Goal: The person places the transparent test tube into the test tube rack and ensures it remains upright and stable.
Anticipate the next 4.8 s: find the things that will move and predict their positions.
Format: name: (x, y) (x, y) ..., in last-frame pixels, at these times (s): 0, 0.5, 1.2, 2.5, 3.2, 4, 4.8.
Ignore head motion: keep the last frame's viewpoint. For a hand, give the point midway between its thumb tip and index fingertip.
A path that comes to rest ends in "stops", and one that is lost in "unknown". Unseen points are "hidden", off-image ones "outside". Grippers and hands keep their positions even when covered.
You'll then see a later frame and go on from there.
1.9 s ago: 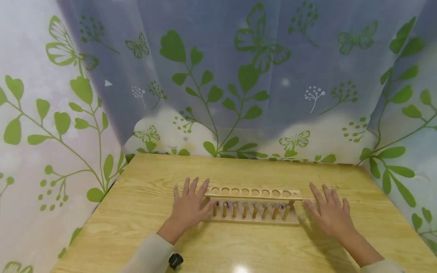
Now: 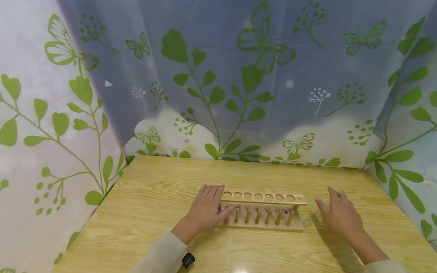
transparent glass test tube: (321, 210) (321, 210) (321, 210) (327, 217) (327, 214) (325, 200) (327, 187)
right hand: (317, 191) (329, 191) (324, 203) (322, 203) (319, 199) (318, 183) (319, 179)

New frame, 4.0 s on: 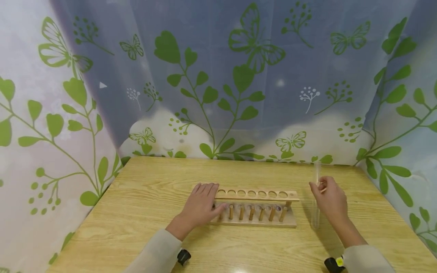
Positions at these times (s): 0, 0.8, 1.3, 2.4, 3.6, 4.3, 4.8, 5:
transparent glass test tube: (316, 196) (318, 183) (318, 176) (323, 173) (314, 173) (302, 173) (298, 175) (297, 175)
right hand: (310, 180) (310, 175) (310, 172) (317, 168) (309, 168) (296, 169) (292, 168) (291, 168)

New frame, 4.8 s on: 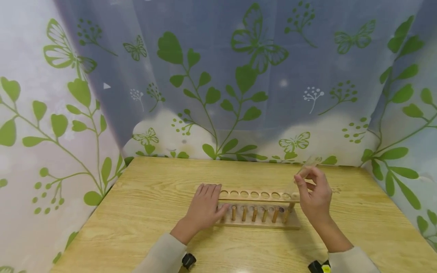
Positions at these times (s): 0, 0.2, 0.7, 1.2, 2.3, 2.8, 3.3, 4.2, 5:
transparent glass test tube: (302, 176) (300, 176) (297, 178) (296, 182) (293, 187) (291, 189) (290, 191) (288, 194) (288, 194)
right hand: (296, 169) (295, 169) (294, 172) (294, 174) (289, 175) (287, 178) (286, 180) stops

